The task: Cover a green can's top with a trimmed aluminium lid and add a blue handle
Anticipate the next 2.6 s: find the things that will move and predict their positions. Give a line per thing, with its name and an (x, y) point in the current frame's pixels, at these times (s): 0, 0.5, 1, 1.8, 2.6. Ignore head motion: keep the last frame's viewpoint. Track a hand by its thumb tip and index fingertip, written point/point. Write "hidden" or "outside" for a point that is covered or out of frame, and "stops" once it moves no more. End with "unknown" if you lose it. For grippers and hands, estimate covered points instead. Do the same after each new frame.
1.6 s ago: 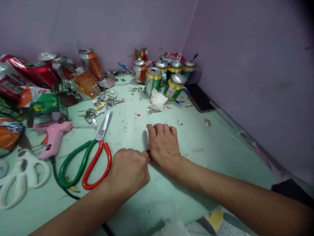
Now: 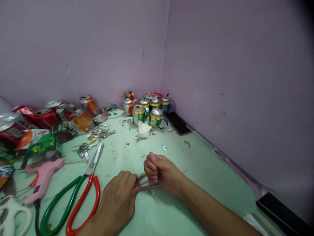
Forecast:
right hand: (148, 152)/(156, 169) (146, 158)/(147, 169) (146, 161)/(148, 169) (145, 158)/(148, 166) (150, 150)/(152, 158)

